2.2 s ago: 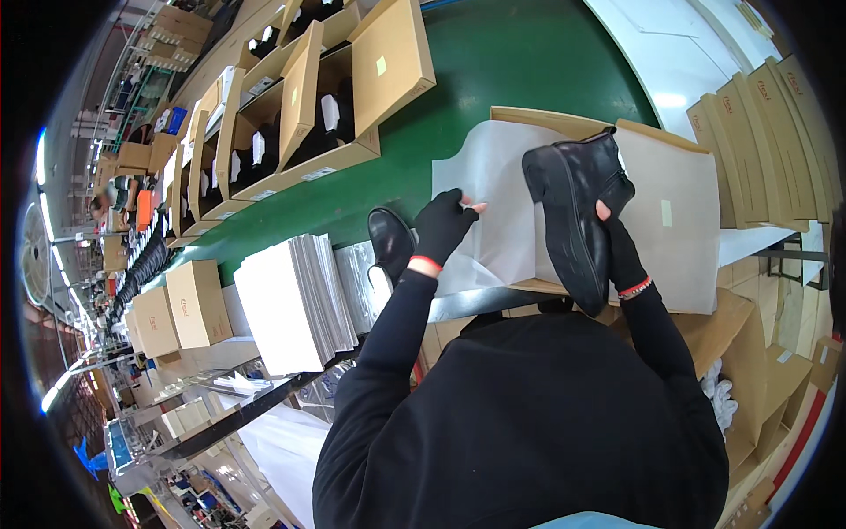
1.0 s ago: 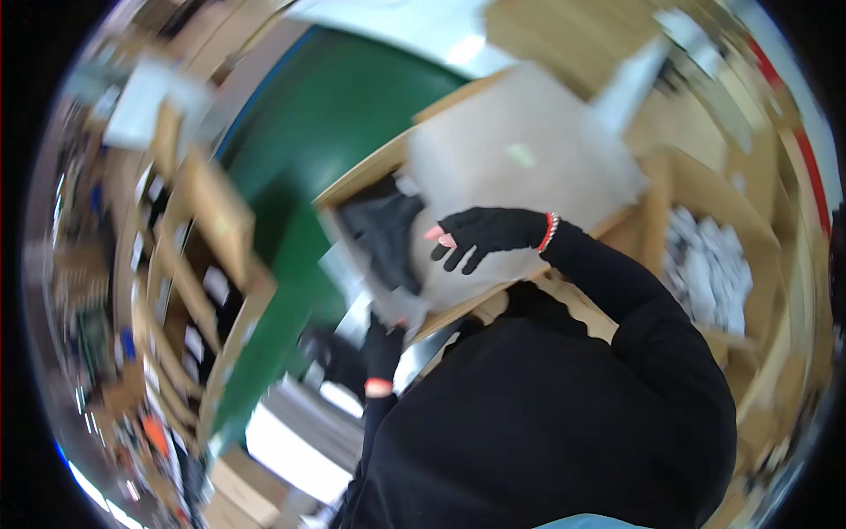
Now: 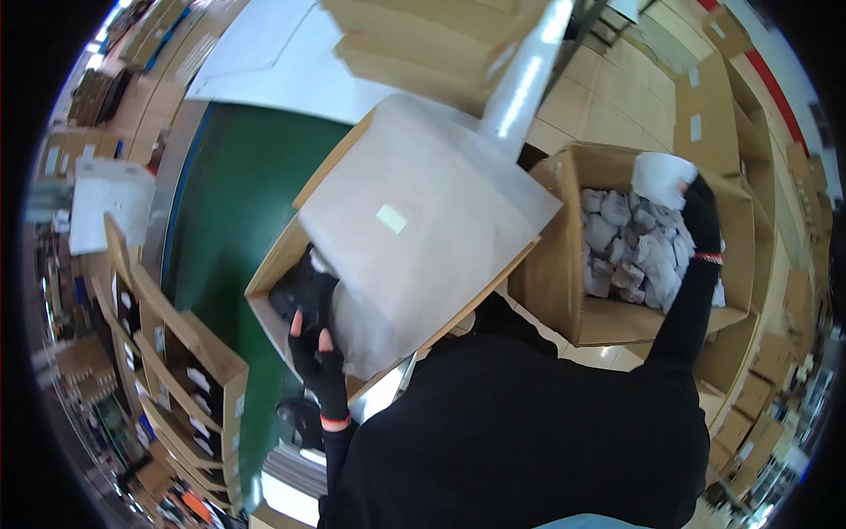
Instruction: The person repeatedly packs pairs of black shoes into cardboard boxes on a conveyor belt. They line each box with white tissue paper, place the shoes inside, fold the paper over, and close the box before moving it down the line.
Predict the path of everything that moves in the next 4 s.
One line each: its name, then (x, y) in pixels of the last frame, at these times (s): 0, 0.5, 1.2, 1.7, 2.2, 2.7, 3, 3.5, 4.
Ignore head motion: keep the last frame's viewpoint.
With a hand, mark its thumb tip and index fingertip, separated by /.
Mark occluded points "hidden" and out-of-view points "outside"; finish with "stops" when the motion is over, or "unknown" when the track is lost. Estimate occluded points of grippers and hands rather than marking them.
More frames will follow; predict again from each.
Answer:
black ankle boot: (303, 294) (303, 294) (315, 314) (305, 310) hidden hidden hidden hidden hidden
white tissue paper sheet: (403, 231) (403, 231) (403, 231) (373, 306) (339, 338) (364, 299) (410, 249) stops
crumpled white paper wad: (661, 179) (345, 361) (356, 367) (361, 370) hidden hidden hidden hidden hidden
white cardboard divider sheet: (299, 501) (299, 501) (299, 501) (299, 501) (299, 501) (299, 501) (312, 493) (309, 502) (292, 354)
left hand: (322, 333)/(298, 313) (359, 385)/(290, 349) (372, 348)/(371, 347) (321, 384)/(303, 384) (363, 338)/(353, 322) (266, 471)/(258, 471) (298, 496)/(305, 513) (297, 511)/(294, 523) (268, 369)/(243, 366)
right hand: (682, 185)/(680, 171) (351, 367)/(336, 362) (332, 286)/(297, 297) (387, 310)/(358, 303) (283, 405)/(247, 394) (384, 325)/(327, 291) (412, 313)/(360, 272) (400, 327)/(351, 290) (414, 326)/(397, 278)

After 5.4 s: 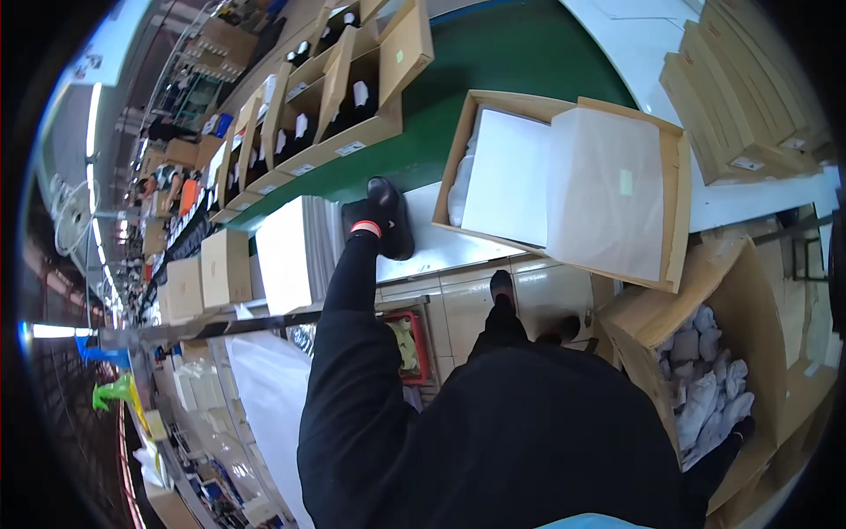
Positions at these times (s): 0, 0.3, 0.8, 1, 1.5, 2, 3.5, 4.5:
black ankle boot: (390, 220) (401, 181) (538, 201) (524, 185) (524, 185) (524, 185) hidden hidden
cardboard shoe box: (558, 183) (558, 183) (558, 183) (558, 183) (558, 183) (558, 183) (586, 194) (544, 181)
white tissue paper sheet: (595, 189) (595, 189) (595, 189) (595, 189) (613, 195) (580, 169) (529, 177) hidden
crumpled white paper wad: hidden (773, 433) (698, 221) (541, 177) (511, 144) hidden hidden hidden
left hand: (389, 218)/(373, 200) (383, 177)/(382, 162) (532, 195)/(525, 149) (515, 224)/(509, 146) (504, 162)/(498, 131) (563, 139)/(570, 126) (551, 104)/(547, 97) (452, 164)/(463, 156)
right hand: (744, 421)/(748, 418) (768, 461)/(772, 459) (685, 263)/(705, 244) (567, 212)/(572, 188) (617, 224)/(656, 219) (548, 213)/(565, 196) (633, 288)/(656, 287) (583, 238)/(582, 230)

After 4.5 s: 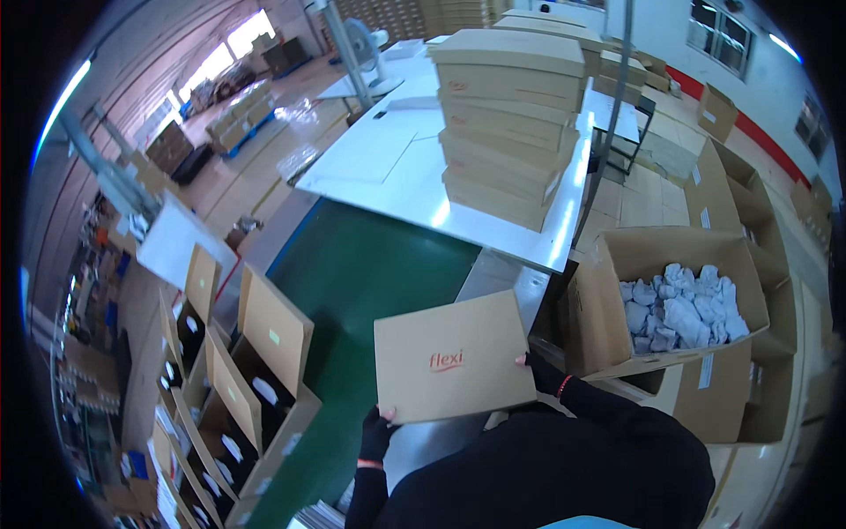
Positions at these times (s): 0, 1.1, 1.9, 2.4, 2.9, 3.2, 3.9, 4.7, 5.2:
cardboard shoe box: (453, 357) (518, 24) (492, 92) (492, 92) (492, 92) (492, 92) hidden hidden hidden
cardboard shoe box: (271, 370) (271, 370) (271, 358) (366, 366) (379, 361) (377, 363) (365, 383) (405, 398) (393, 443)
black ankle boot: (268, 386) (268, 386) (277, 381) (368, 382) (372, 374) (352, 389) (384, 499) (392, 498) (392, 498)
black ankle boot: hidden hidden hidden (350, 401) (351, 393) (341, 400) (359, 509) (368, 513) (368, 513)
left hand: (391, 410)/(388, 398) (387, 375)/(365, 364) (301, 411)/(297, 406) (378, 409)/(373, 410) (391, 379)/(365, 376) (331, 414)/(315, 417) (387, 526)/(372, 526) outside unknown
right hand: (517, 359)/(508, 355) (559, 14)/(583, 3) (380, 327)/(362, 321) (429, 406)/(412, 404) (422, 409)/(401, 413) (420, 415)/(402, 419) (408, 397)/(395, 391) (471, 403)/(464, 397) (418, 427)/(418, 419)

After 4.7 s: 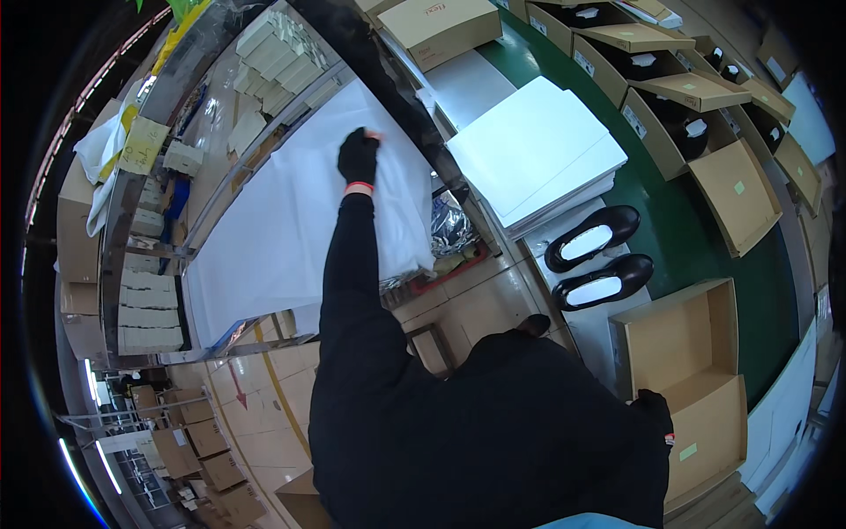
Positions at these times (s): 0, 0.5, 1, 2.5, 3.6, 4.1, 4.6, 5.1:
white tissue paper sheet: (337, 198) (312, 186) (339, 279) (558, 243) (497, 396) (533, 399) (688, 320) (657, 281)
white tissue paper sheet: hidden hidden hidden (263, 230) (359, 353) (333, 246) (292, 193) (325, 174)
left hand: (378, 134)/(371, 135) (254, 137)/(240, 133) (405, 239)/(404, 224) (164, 268)/(161, 262) (371, 281)/(365, 264) (227, 290)/(216, 276) (218, 166)/(197, 160) (282, 113)/(255, 107)
right hand: (626, 411)/(633, 406) (659, 377)/(661, 376) (484, 267)/(467, 282) (717, 266)/(712, 250) (647, 369)/(648, 346) (599, 359)/(598, 340) (613, 313)/(613, 296) (657, 386)/(670, 368)

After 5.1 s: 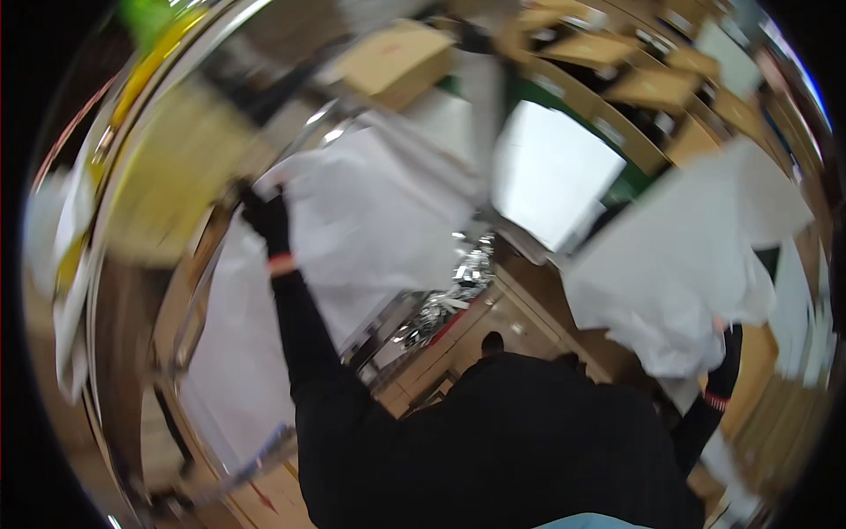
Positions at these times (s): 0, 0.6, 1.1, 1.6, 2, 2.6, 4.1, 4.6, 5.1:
white tissue paper sheet: (687, 258) (683, 310) (757, 314) (831, 303) (762, 221) (765, 296) (728, 334) (723, 345) (712, 352)
white tissue paper sheet: (337, 245) (576, 262) stops
left hand: (276, 180)/(240, 177) (717, 256)/(743, 196) (746, 211)/(738, 208) (801, 195)/(795, 183) (677, 23)/(661, 23) (720, 145)/(709, 139) (682, 304)/(686, 295) (669, 332)/(671, 316) (664, 320)/(666, 305)
right hand: (716, 333)/(719, 316) (737, 346)/(736, 337) (785, 389)/(786, 381) (775, 305)/(763, 274) (718, 369)/(716, 337) unknown

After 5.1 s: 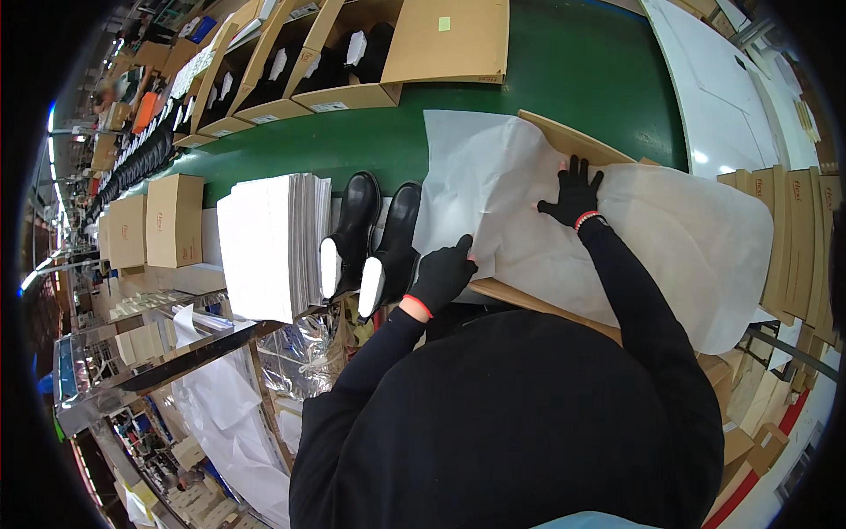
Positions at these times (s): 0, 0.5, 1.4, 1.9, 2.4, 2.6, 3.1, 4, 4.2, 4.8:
black ankle boot: (391, 249) (391, 249) (421, 272) (568, 215) (544, 193) (548, 197) (568, 203) hidden hidden hidden
white tissue paper sheet: (595, 231) (594, 224) (635, 233) (630, 239) (621, 244) (626, 236) (653, 258) (628, 243) (636, 240) (618, 255)
left hand: (475, 261)/(470, 240) (433, 269)/(423, 240) (313, 206)/(323, 189) (491, 252)/(492, 208) (489, 250)/(495, 209) (470, 211)/(455, 197) (505, 181)/(510, 179) (513, 310)/(521, 278) (504, 298)/(510, 271) (259, 233)/(232, 238)
right hand: (537, 211)/(565, 164) (546, 238)/(558, 183) (489, 314)/(454, 240) (573, 210)/(561, 209) (549, 190)/(535, 188) (553, 207)/(538, 214) (533, 247)/(524, 253) (586, 235)/(590, 200) (561, 272)/(570, 234) (528, 294)/(523, 277)

